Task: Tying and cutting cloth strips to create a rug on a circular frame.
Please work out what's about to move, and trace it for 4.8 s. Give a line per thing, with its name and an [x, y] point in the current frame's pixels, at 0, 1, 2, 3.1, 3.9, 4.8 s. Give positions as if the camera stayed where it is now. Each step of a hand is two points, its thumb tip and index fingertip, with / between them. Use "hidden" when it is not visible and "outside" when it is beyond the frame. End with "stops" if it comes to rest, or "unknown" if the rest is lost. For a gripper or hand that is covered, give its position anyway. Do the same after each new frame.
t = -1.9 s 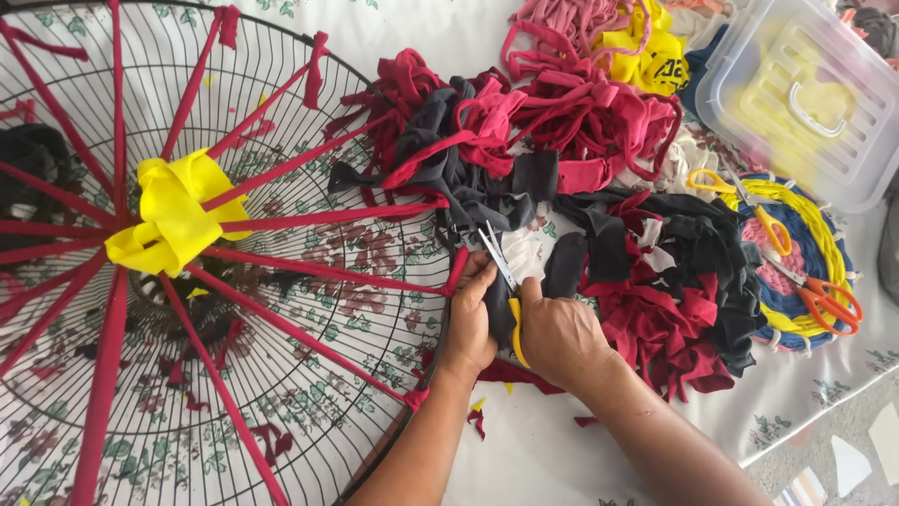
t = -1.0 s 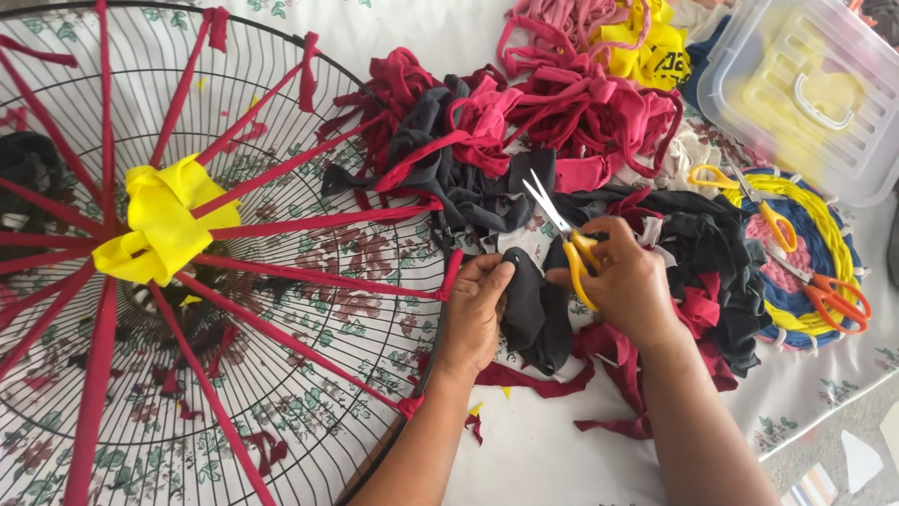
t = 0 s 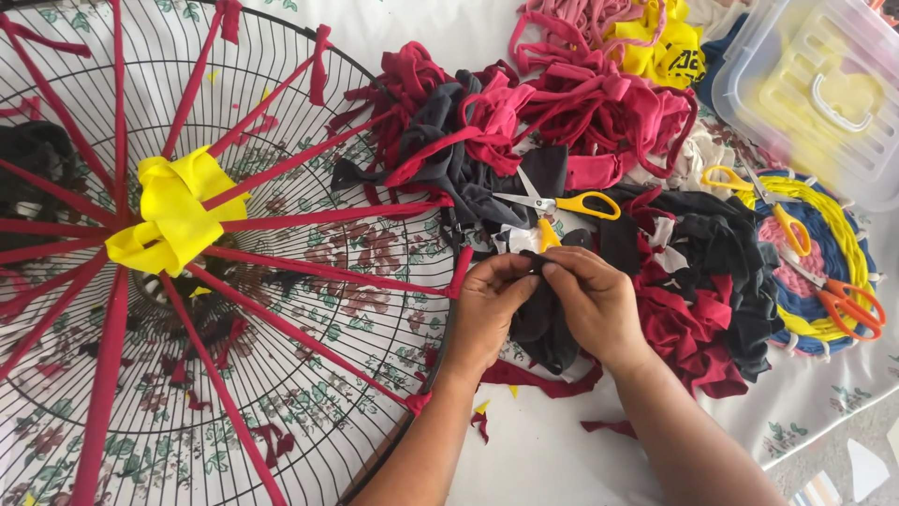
black cloth strip: [539, 312] [541, 311] [536, 315] [540, 314] [542, 318] [555, 326]
left hand: [541, 283]/[530, 261] [523, 266]/[526, 261] [514, 265]/[516, 262] [530, 274]/[532, 266] [538, 276]/[541, 269] [551, 296]/[552, 295]
right hand: [547, 266]/[539, 259] [554, 268]/[544, 262] [533, 282]/[534, 270] [542, 281]/[549, 270] [553, 271]/[555, 266] [557, 302]/[554, 297]

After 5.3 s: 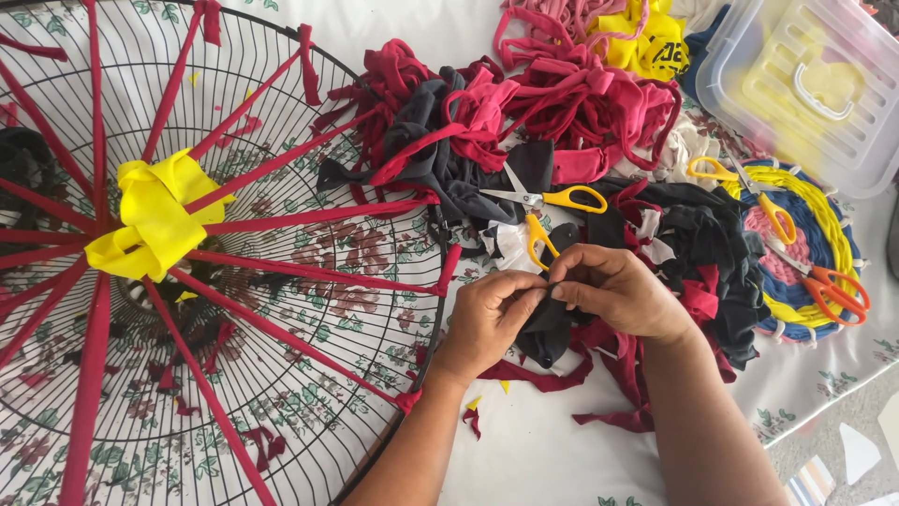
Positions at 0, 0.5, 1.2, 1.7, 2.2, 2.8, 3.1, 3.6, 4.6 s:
left hand: [538, 291]/[547, 286] [529, 281]/[534, 279] [522, 283]/[530, 279] [521, 275]/[524, 273] [523, 271]/[526, 268] [516, 268]/[520, 263] [512, 266]/[519, 261] [522, 274]/[521, 262] [527, 279]/[528, 265]
right hand: [557, 297]/[557, 287] [546, 309]/[545, 266] [553, 302]/[538, 245] [531, 268]/[534, 271] [543, 255]/[537, 263] [526, 275]/[526, 260] [526, 273]/[524, 264] [532, 269]/[533, 263] [531, 277]/[540, 273]

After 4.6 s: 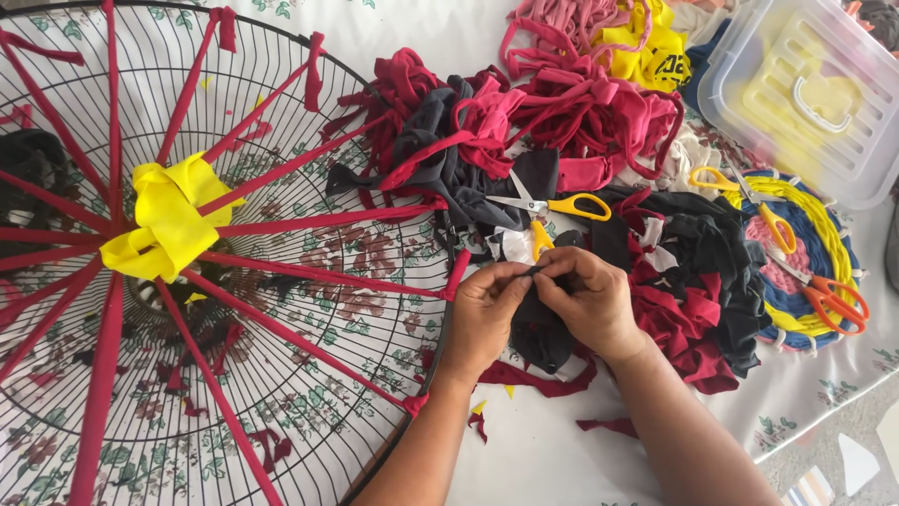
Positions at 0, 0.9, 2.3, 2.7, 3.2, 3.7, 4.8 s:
black cloth strip: [538, 320] [540, 319] [543, 322] [543, 323] [544, 314] [538, 328] [576, 283]
left hand: [528, 284]/[530, 270] [503, 267]/[510, 267] [505, 262]/[508, 263] [506, 266]/[510, 265] [519, 271]/[525, 267] [523, 275]/[523, 268] [471, 262]/[501, 271]
right hand: [532, 282]/[542, 278] [556, 287]/[547, 284] [533, 279]/[540, 257] [532, 279]/[531, 269] [543, 271]/[539, 266] [530, 283]/[534, 283] [605, 265]/[595, 271]

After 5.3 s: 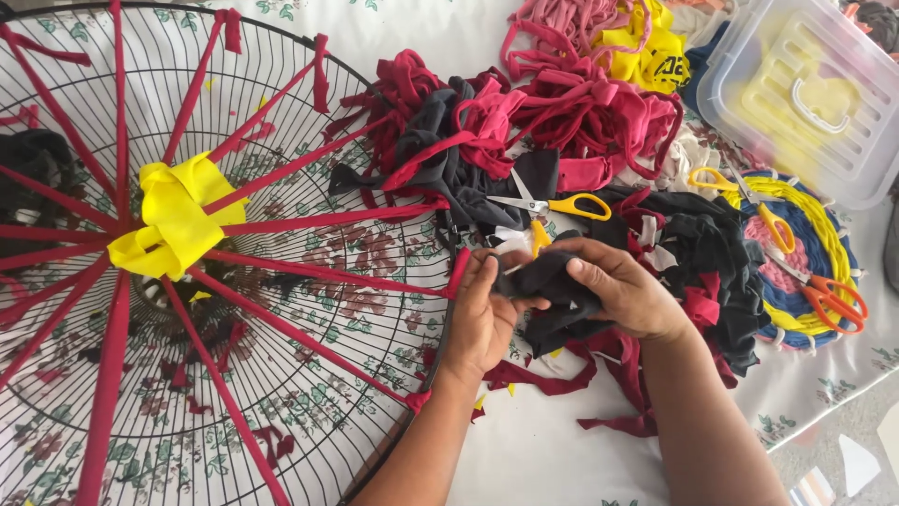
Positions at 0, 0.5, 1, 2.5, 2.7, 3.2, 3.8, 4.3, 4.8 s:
black cloth strip: [555, 292] [561, 285] [576, 274] [568, 283] [569, 280] [543, 308] [538, 318] [539, 298] [545, 297]
left hand: [487, 256]/[496, 254] [465, 252]/[471, 273] [506, 269]/[516, 260] [543, 287]/[542, 286] [544, 290]/[541, 288] [529, 274]/[529, 277] [499, 260]/[513, 261] [497, 259]/[511, 261] [534, 273]/[538, 273]
right hand: [574, 258]/[549, 247] [670, 208]/[674, 179] [687, 217]/[706, 180] [660, 212]/[650, 204] [661, 206]/[655, 206] [562, 264]/[579, 230] [579, 265]/[583, 243] [574, 273]/[570, 270] [586, 246]/[583, 234]

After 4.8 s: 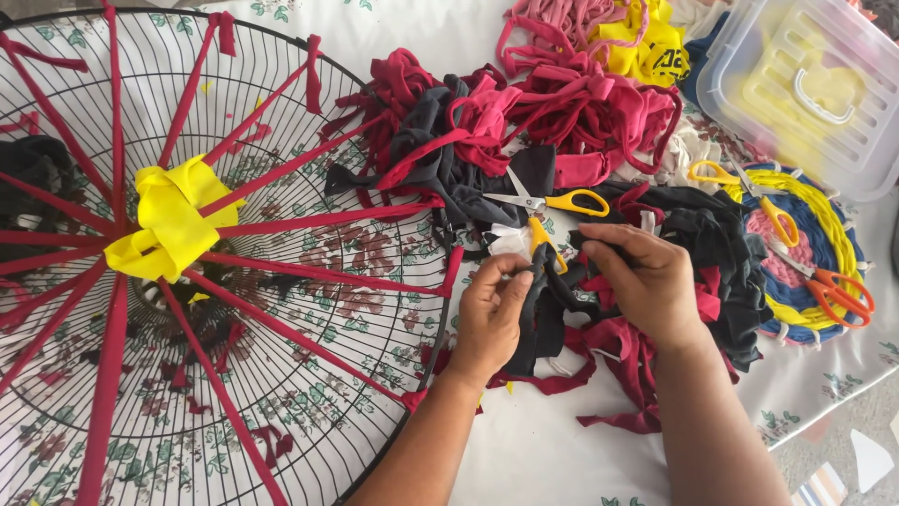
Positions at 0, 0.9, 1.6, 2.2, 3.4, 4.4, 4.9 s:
black cloth strip: [544, 298] [539, 311] [530, 311] [543, 315] [544, 312] [537, 294] [541, 296]
left hand: [532, 275]/[537, 274] [537, 279]/[531, 274] [515, 267]/[521, 270] [531, 270]/[530, 270] [537, 278]/[530, 275] [493, 301]/[489, 277] [553, 317]/[524, 251]
right hand: [584, 246]/[581, 234] [546, 270]/[541, 260] [535, 288]/[529, 272] [538, 266]/[538, 266] [541, 258]/[539, 267] [560, 245]/[551, 249] [555, 271]/[556, 269]

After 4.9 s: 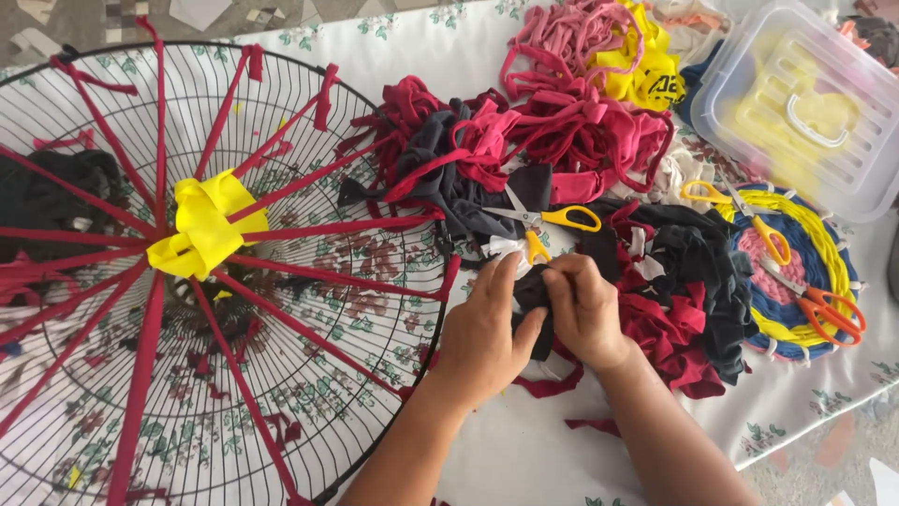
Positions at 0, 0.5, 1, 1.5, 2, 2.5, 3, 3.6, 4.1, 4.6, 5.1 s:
black cloth strip: [531, 295] [546, 312] [531, 274] [519, 312] [530, 304] [523, 308] [531, 314] [525, 318] [526, 311] [516, 308] [512, 315]
left hand: [539, 313]/[514, 252] [544, 268]/[539, 273] [409, 255]/[401, 267] [523, 279]/[527, 272] [522, 277]/[521, 271] [531, 286]/[526, 275] [514, 289]/[517, 295] [512, 281]/[502, 290] [514, 271]/[510, 283] [513, 277]/[516, 267] [504, 274]/[508, 274]
right hand: [548, 273]/[548, 271] [559, 258]/[547, 264] [577, 251]/[573, 252] [538, 268]/[534, 273] [560, 256]/[551, 268] [546, 279]/[544, 293] [549, 264]/[541, 281] [534, 272]/[523, 280] [533, 271]/[520, 274] [548, 263]/[530, 280] [534, 268]/[534, 257]

